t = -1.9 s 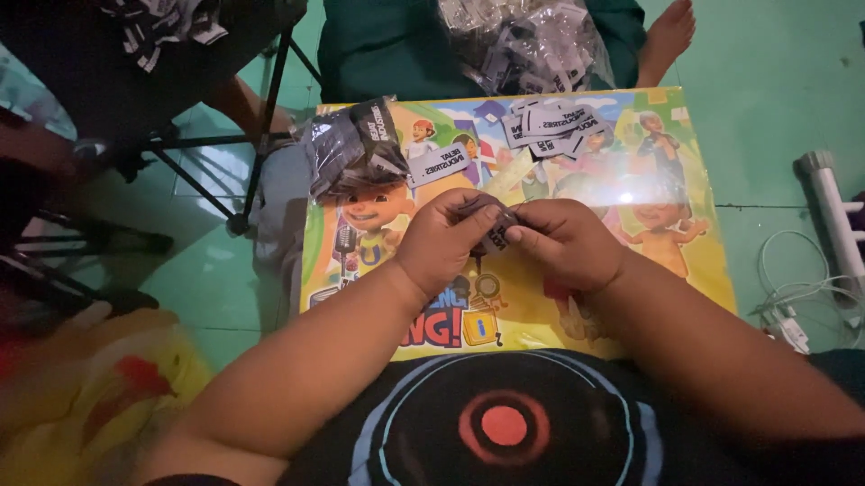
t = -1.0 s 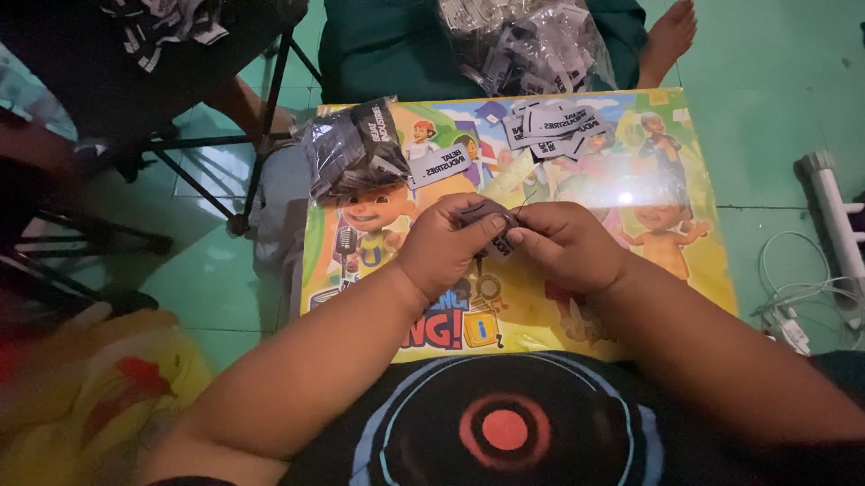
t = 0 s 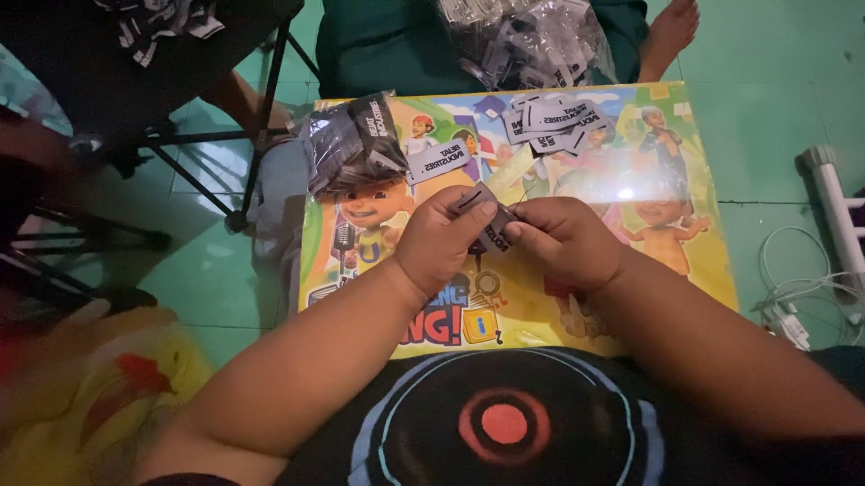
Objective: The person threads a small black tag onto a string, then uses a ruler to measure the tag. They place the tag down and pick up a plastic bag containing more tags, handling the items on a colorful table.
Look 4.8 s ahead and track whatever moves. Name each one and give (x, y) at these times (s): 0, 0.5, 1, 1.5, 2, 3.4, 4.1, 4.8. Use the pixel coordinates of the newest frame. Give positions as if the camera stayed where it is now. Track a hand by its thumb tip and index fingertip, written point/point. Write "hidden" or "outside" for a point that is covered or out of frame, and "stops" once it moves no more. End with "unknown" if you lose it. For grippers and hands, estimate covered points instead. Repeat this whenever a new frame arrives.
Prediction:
left hand: (486, 202)/(491, 205) (497, 209)/(498, 208) (499, 211)/(498, 210) (502, 215)/(501, 210) (486, 202)/(489, 201) (501, 210)/(502, 210) (500, 209)/(500, 208) (492, 200)/(496, 200)

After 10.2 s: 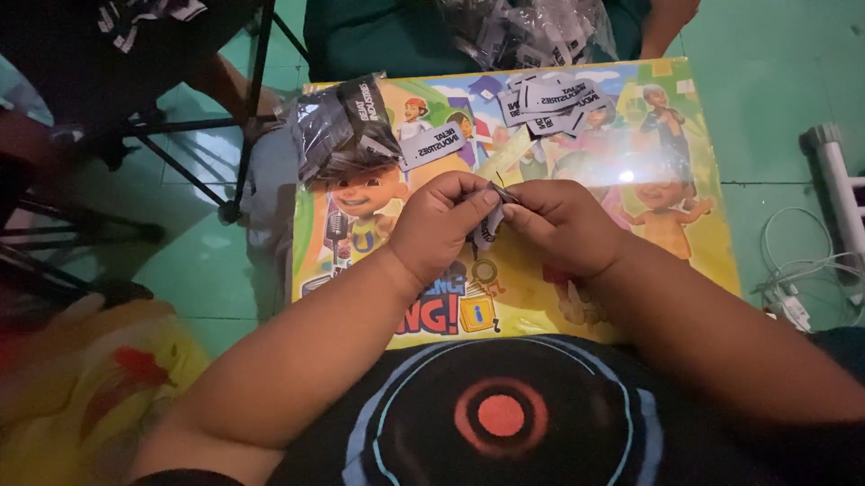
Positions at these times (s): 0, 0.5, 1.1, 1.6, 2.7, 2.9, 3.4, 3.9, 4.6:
grey fabric label with black lettering: (489, 219) (491, 218) (492, 222) (493, 221) (489, 218) (488, 220) (493, 223) (477, 205) (498, 185)
small black thread snips: (511, 197) (511, 196) (511, 197) (510, 197) (510, 199) (509, 201) (511, 201) (524, 186) (551, 168)
left hand: (491, 190)/(493, 191) (490, 189)/(493, 195) (494, 190)/(494, 201) (497, 191)/(498, 201) (489, 187)/(493, 192) (489, 189)/(495, 194) (497, 198)/(500, 201) (465, 171)/(474, 178) (461, 166)/(460, 167)
right hand: (510, 205)/(497, 214) (511, 204)/(496, 210) (511, 203)/(498, 211) (510, 205)/(495, 209) (511, 204)/(497, 215) (509, 207)/(495, 217) (511, 205)/(495, 214) (522, 191)/(503, 193) (521, 193)/(522, 188)

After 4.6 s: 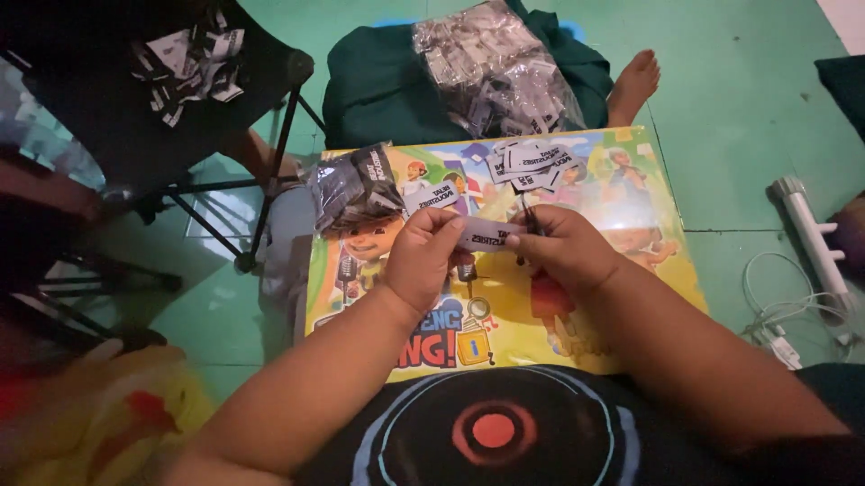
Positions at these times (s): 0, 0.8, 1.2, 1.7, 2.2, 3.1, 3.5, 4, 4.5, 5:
grey fabric label with black lettering: (487, 235) (489, 249) (477, 275) (487, 227) (459, 230) (446, 228) (453, 232) stops
small black thread snips: (530, 220) (530, 223) (521, 252) (529, 217) (510, 238) (502, 235) (497, 244) stops
left hand: (455, 219)/(454, 220) (463, 228)/(470, 223) (485, 248)/(487, 256) (484, 253)/(482, 238) (467, 232)/(472, 225) (471, 228)/(465, 233) (480, 239)/(477, 238) stops
right hand: (506, 241)/(507, 237) (509, 242)/(510, 239) (499, 248)/(490, 244) (510, 234)/(505, 241) (494, 252)/(490, 255) (508, 239)/(495, 245) (507, 250)/(489, 257) stops

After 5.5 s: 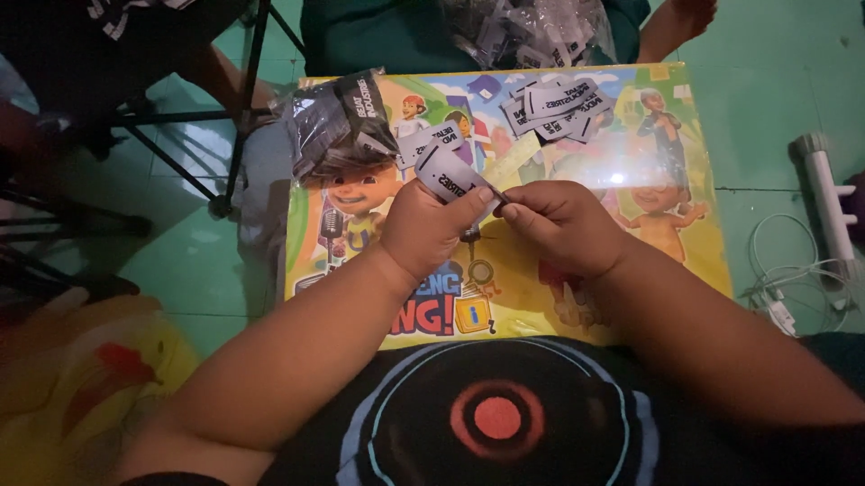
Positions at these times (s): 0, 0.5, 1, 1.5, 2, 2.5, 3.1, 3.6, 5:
grey fabric label with black lettering: (457, 181) (460, 182) (460, 184) (460, 182) (462, 182) (460, 180) (463, 182) (460, 179) (491, 154)
small black thread snips: (501, 197) (502, 199) (502, 199) (502, 198) (504, 194) (502, 191) (505, 193) (525, 157) (569, 144)
left hand: (489, 194)/(481, 184) (493, 199)/(486, 185) (483, 183)/(484, 185) (485, 187)/(484, 190) (489, 186)/(486, 185) (485, 185)/(479, 179) (487, 190)/(483, 184) (488, 185)/(488, 184) (469, 176)/(480, 160)
right hand: (513, 206)/(495, 209) (513, 204)/(493, 205) (512, 205)/(494, 202) (509, 202)/(491, 203) (507, 199)/(488, 205) (505, 199)/(485, 200) (508, 197)/(489, 205) (533, 168)/(517, 189) (558, 160)/(543, 157)

